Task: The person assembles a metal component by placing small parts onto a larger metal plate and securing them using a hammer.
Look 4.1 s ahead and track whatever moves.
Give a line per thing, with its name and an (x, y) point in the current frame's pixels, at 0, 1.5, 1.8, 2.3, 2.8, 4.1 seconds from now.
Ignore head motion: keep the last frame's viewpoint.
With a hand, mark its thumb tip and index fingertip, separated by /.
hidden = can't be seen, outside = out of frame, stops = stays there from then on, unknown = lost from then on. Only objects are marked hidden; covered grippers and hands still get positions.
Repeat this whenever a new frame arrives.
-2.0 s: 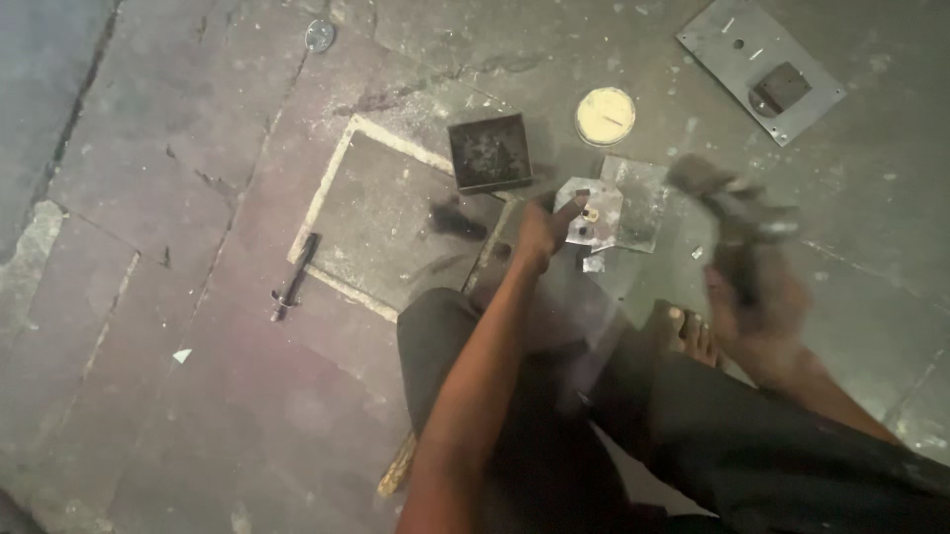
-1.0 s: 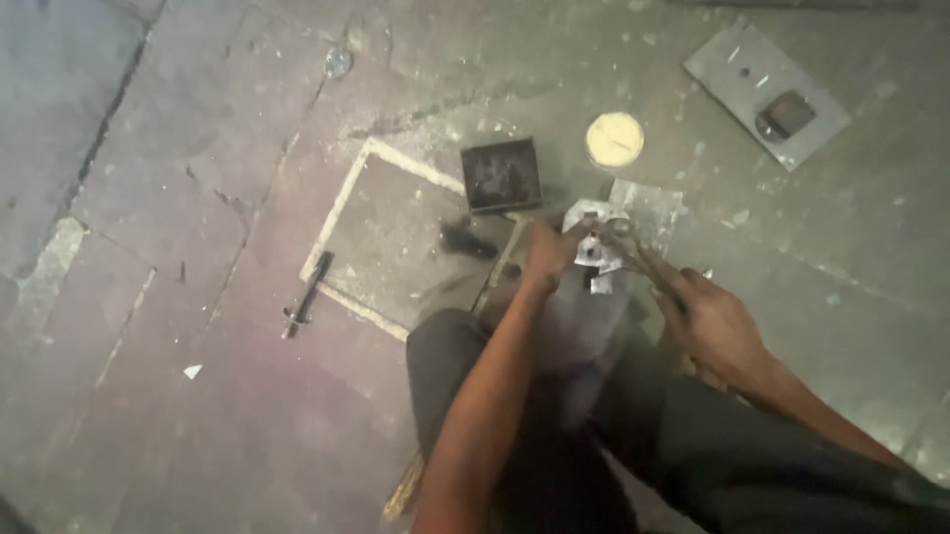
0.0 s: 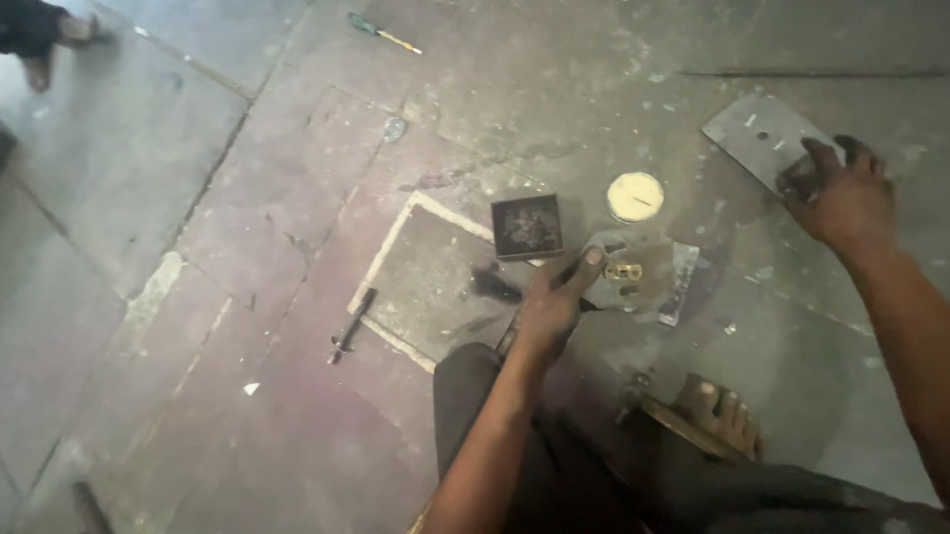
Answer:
ball-peen hammer with wooden handle: (675, 423) (675, 423) (675, 423) (830, 336) (828, 345) (875, 382)
small octagonal metal lock body: (623, 273) (700, 276) (705, 267) (701, 268) (694, 269) hidden
large rectangular metal plate with lock case: (775, 148) (775, 148) (775, 148) (775, 148) (775, 148) (675, 315)
short dark steel bolt punch: hidden (714, 258) (713, 254) (711, 248) (720, 257) (853, 282)
left hand: (597, 255)/(595, 246) (706, 277)/(692, 241) (693, 259)/(692, 231) (691, 263)/(693, 244) (683, 262)/(697, 246) (601, 275)/(637, 267)
right hand: (777, 198)/(813, 146) (730, 282)/(722, 267) (739, 340)/(751, 305) (819, 424)/(836, 374) (829, 405)/(857, 362) (706, 342)/(717, 310)

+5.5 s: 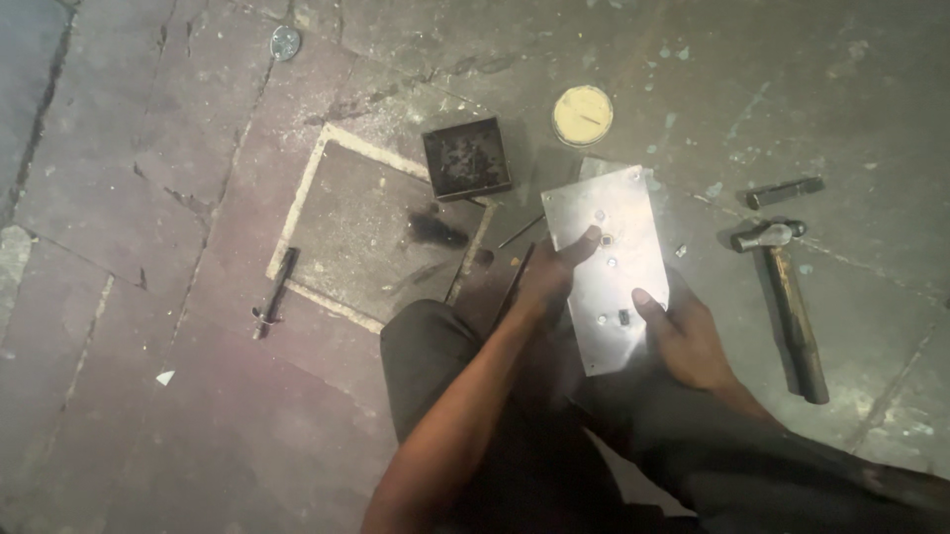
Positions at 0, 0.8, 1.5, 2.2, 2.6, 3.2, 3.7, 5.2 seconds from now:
small octagonal metal lock body: hidden hidden (593, 238) (623, 259) (616, 260) (621, 264) stops
large rectangular metal plate with lock case: (609, 270) (609, 265) (771, 127) (775, 141) stops
left hand: (595, 233)/(601, 224) (592, 230)/(596, 224) (572, 230)/(578, 215) (597, 241)/(609, 235) (601, 246)/(612, 251) (614, 250)/(594, 216) (611, 255)/(603, 239) (621, 260)/(599, 239)
right hand: (638, 299)/(647, 265) (642, 294)/(640, 270) (781, 196)/(780, 165) (653, 272)/(650, 257) (623, 269)/(622, 252) (630, 289)/(630, 261) (643, 288)/(622, 273) (634, 293)/(627, 294)

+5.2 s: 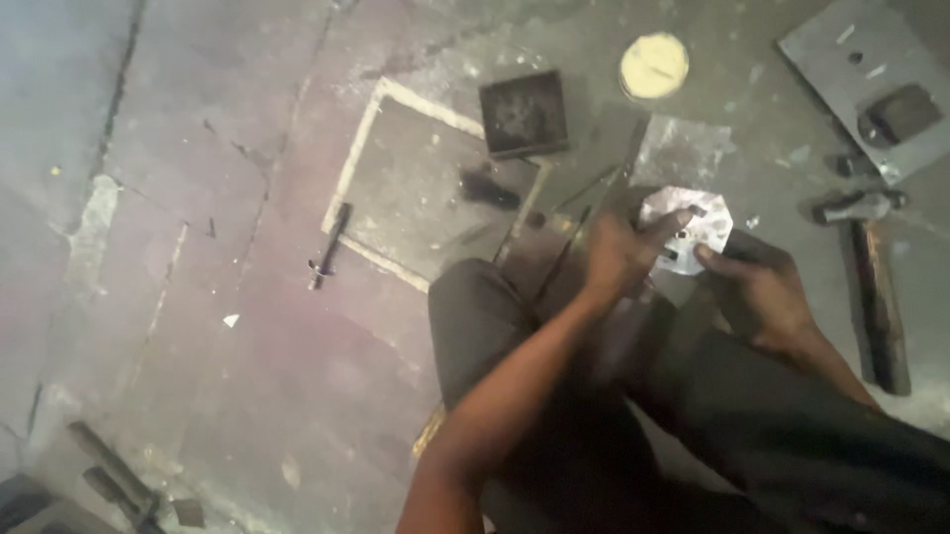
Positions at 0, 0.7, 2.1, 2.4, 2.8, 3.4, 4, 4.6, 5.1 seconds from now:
ball-peen hammer with wooden handle: (871, 270) (871, 270) (701, 193) (694, 203) (706, 192) (704, 192) (711, 191) (816, 138) (832, 149)
small octagonal metal lock body: (684, 230) (671, 211) (628, 172) (627, 179) (635, 174) (637, 163) (645, 168) (636, 172) (629, 173)
left hand: (686, 217)/(662, 196) (671, 200)/(664, 192) (615, 159)/(605, 164) (622, 152)/(596, 159) (628, 152)/(600, 164) (628, 151)/(605, 163) (636, 149)/(614, 155) (633, 152)/(625, 149) (626, 146)/(619, 147)
right hand: (696, 255)/(689, 257) (708, 236)/(689, 220) (714, 245)/(711, 186) (710, 253)/(706, 196) (719, 247)/(713, 189) (725, 248)/(715, 189) (736, 239)/(726, 180) (819, 218)/(834, 153) (851, 231)/(881, 176)

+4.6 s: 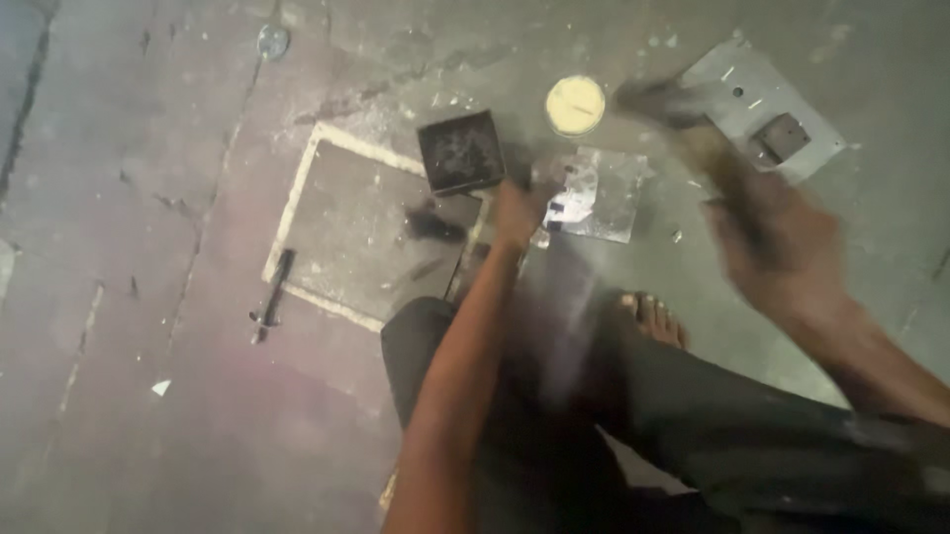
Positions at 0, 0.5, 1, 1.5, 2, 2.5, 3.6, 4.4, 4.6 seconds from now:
ball-peen hammer with wooden handle: (710, 153) (722, 161) (731, 152) (703, 162) (689, 195) (678, 236) (623, 205) (617, 217) (607, 289)
small octagonal metal lock body: (567, 191) (561, 193) (567, 196) (564, 188) (570, 186) (585, 165) (563, 185) (560, 187) (560, 175)
left hand: (562, 173)/(556, 172) (556, 168)/(550, 170) (559, 174)/(559, 170) (557, 169)/(555, 168) (561, 175)/(559, 173) (561, 189)/(583, 160) (557, 176)/(545, 161) (552, 170)/(545, 158) (545, 183)/(538, 159)
right hand: (721, 220)/(724, 164) (747, 229)/(762, 181) (736, 220)/(737, 173) (704, 230)/(705, 191) (679, 243)/(696, 202) (667, 289)/(699, 238) (640, 247)/(636, 193) (633, 268)/(627, 216) (629, 322)/(616, 276)

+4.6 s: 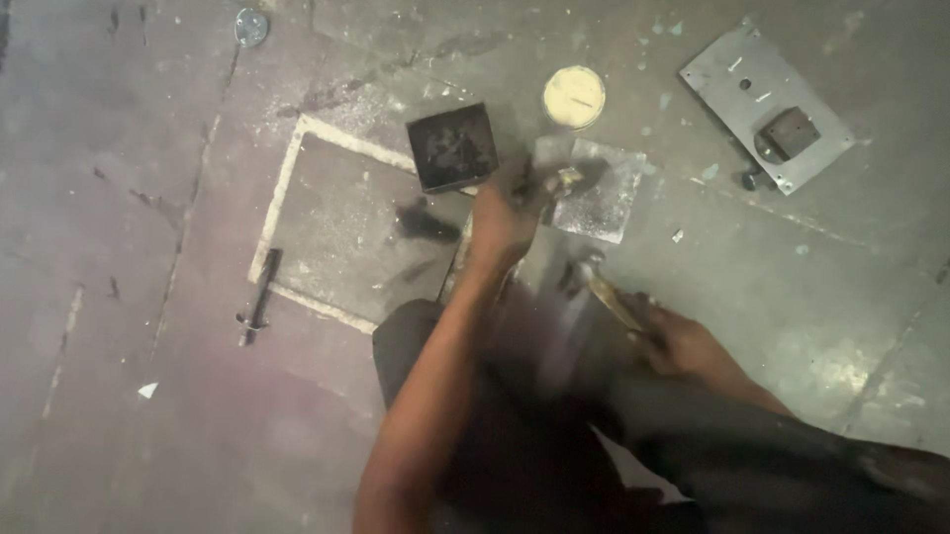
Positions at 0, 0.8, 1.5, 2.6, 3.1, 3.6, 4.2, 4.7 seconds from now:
ball-peen hammer with wooden handle: (612, 300) (624, 321) (726, 231) (857, 225) (875, 240) (739, 230) (778, 214) (684, 246)
small octagonal metal lock body: (561, 181) (578, 212) (592, 182) (589, 193) (585, 197) (585, 200) (580, 197) (579, 205)
left hand: (545, 190)/(537, 165) (572, 204)/(551, 187) (581, 178)/(547, 186) (579, 181)/(544, 183) (576, 191)/(544, 197) (568, 193)/(542, 197) (571, 191)/(543, 194) (569, 193)/(547, 201)
right hand: (636, 333)/(621, 285) (628, 266)/(643, 192) (702, 289)/(725, 265) (758, 288)/(812, 254) (709, 285)/(739, 253) (688, 280)/(726, 224) (701, 272)/(728, 242) (668, 291)/(679, 260)

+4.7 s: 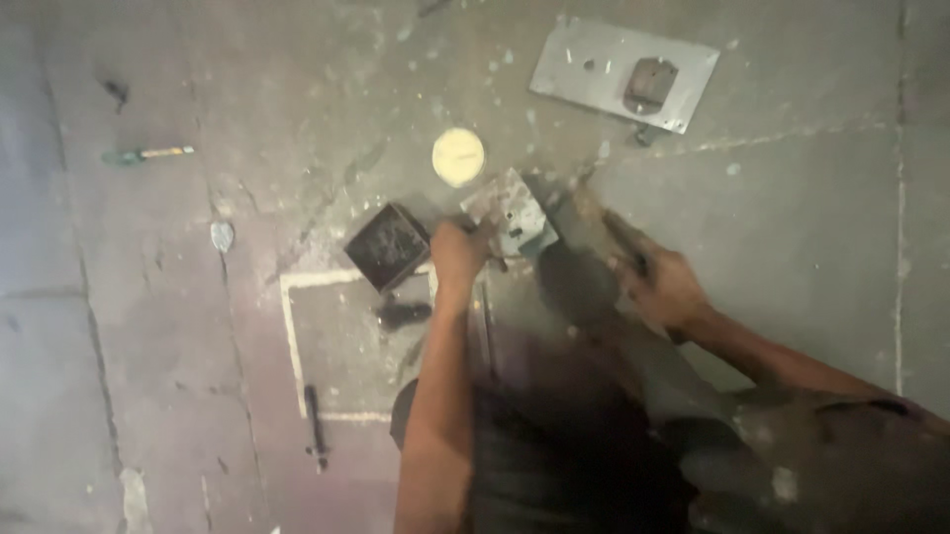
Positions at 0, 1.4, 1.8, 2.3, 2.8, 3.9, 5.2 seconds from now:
ball-peen hammer with wooden handle: (591, 223) (584, 204) (580, 208) (615, 225) (618, 228) (633, 230) (774, 154)
small octagonal metal lock body: (509, 218) (506, 229) (505, 211) (483, 233) (489, 202) (497, 214) (499, 221)
left hand: (492, 213)/(481, 228) (493, 225)/(474, 238) (490, 211)/(473, 228) (473, 211)/(459, 198) (475, 212)/(432, 207) (479, 210)/(460, 221) (480, 222)/(465, 236)
right hand: (611, 264)/(612, 228) (595, 251)/(597, 198) (602, 249)/(604, 196) (628, 266)/(636, 218) (637, 279)/(646, 228) (644, 282)/(662, 224) (667, 225)/(670, 230)

